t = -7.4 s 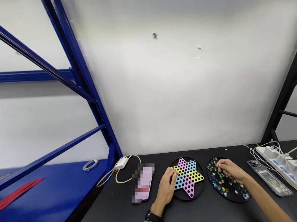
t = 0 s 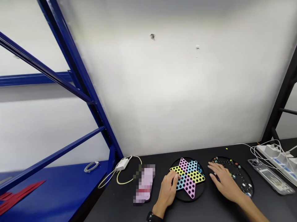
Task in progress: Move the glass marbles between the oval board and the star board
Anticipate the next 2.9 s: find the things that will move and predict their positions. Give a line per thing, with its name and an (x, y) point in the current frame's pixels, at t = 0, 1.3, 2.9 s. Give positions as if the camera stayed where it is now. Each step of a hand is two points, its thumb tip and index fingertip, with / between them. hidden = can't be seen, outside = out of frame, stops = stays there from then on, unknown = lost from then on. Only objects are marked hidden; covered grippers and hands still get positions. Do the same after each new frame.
right hand: (212, 174)/(207, 167) (229, 164)/(235, 171) (220, 160)/(221, 166)

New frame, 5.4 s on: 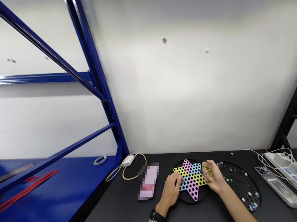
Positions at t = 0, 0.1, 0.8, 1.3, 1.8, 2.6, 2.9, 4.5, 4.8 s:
bunch of yellow-green marbles: hidden (208, 174) hidden hidden (203, 192) stops

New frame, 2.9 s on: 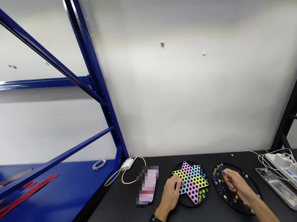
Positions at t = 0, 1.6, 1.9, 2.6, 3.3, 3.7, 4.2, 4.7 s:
bunch of dark blue marbles: (225, 174) hidden hidden hidden hidden hidden (184, 200) (184, 200)
left hand: (181, 177)/(183, 187) (180, 178)/(183, 188) (180, 178)/(183, 187) (179, 178)/(184, 188) (177, 176)/(182, 185) (172, 177)/(177, 183) (174, 176)/(179, 184) (176, 176)/(179, 183)
right hand: (222, 171)/(225, 179) (220, 164)/(222, 167) (225, 158)/(226, 162) unknown

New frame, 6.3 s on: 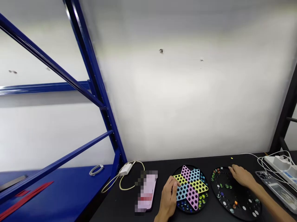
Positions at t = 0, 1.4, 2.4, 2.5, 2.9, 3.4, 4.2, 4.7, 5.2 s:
bunch of red-orange marbles: hidden hidden (227, 177) hidden hidden hidden hidden hidden (192, 167)

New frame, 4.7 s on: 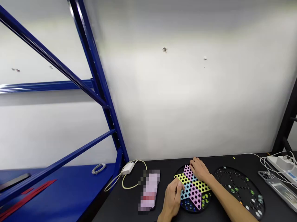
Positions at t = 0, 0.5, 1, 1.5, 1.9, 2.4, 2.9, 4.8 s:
left hand: (181, 181)/(183, 193) (182, 181)/(184, 193) (184, 181)/(185, 191) (200, 172)/(202, 173) (194, 173)/(197, 167) (188, 180)/(191, 181) (189, 180)/(192, 184) (188, 180)/(191, 184)
right hand: (191, 165)/(190, 167) (223, 166)/(221, 164) (227, 166)/(225, 165) (230, 171)/(230, 172) (223, 193)/(224, 193) (232, 171)/(232, 178) (235, 206)/(229, 202) unknown

